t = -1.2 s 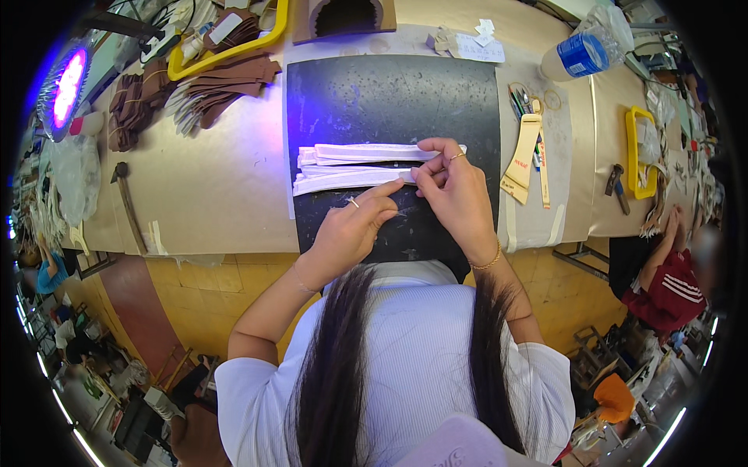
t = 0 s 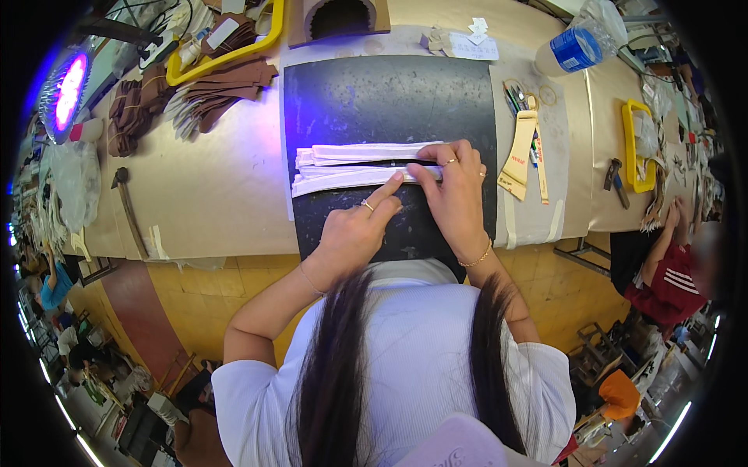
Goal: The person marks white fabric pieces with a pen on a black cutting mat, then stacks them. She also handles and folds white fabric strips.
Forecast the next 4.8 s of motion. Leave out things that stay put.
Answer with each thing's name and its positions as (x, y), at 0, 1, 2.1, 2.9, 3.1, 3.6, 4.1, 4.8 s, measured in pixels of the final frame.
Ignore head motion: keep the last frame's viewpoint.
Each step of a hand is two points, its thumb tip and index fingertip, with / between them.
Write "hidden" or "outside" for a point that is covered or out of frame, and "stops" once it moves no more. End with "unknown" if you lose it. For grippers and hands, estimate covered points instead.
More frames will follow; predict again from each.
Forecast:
white fabric strip: (362, 175) (366, 174) (396, 102) stops
small pale rectangular tab: hidden hidden (418, 154) (385, 180) (372, 164) (400, 174) (404, 183) (424, 194)
clear plastic bag: hidden hidden hidden hidden hidden (478, 229) (528, 242) (521, 246)
left hand: (388, 215)/(391, 207) (404, 216)/(400, 210) (405, 198)/(411, 160) (362, 173)/(372, 175) (349, 157)/(361, 158) (385, 163)/(392, 167) (388, 172)/(393, 176) (412, 183)/(415, 187)
right hand: (417, 166)/(423, 153) (421, 170)/(424, 164) (418, 180)/(426, 171) (463, 197)/(472, 192) (578, 219)/(577, 221) (501, 217)/(496, 207) (537, 260)/(541, 259) (537, 257)/(540, 265)

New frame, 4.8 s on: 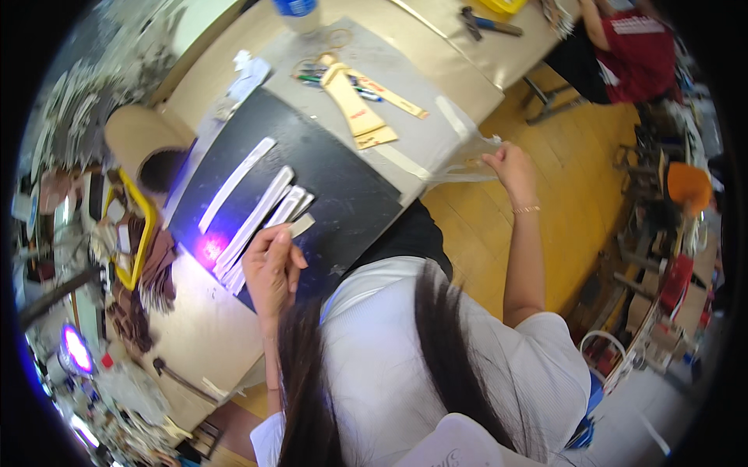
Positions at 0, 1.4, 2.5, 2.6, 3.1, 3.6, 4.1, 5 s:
white fabric strip: (278, 218) (278, 218) (278, 218) (278, 218) (271, 239) (270, 238) (235, 234) (223, 190)
small pale rectangular tab: (302, 224) (290, 216) hidden hidden hidden hidden hidden (272, 244)
clear plastic bag: (465, 161) (407, 197) stops
left hand: (282, 229)/(292, 226) (306, 264)/(307, 244) (306, 256)/(304, 244) (306, 256)/(304, 243) (327, 268)/(329, 253) (316, 250)/(305, 231) (308, 246)/(289, 223) (266, 253)/(255, 228)
right hand: (486, 157)/(497, 159) (291, 206)/(299, 199) (300, 196)/(297, 183) (301, 207)/(291, 198) (298, 211)/(288, 208) (299, 210)/(294, 207) (239, 213)/(230, 208) (277, 234)/(261, 232)

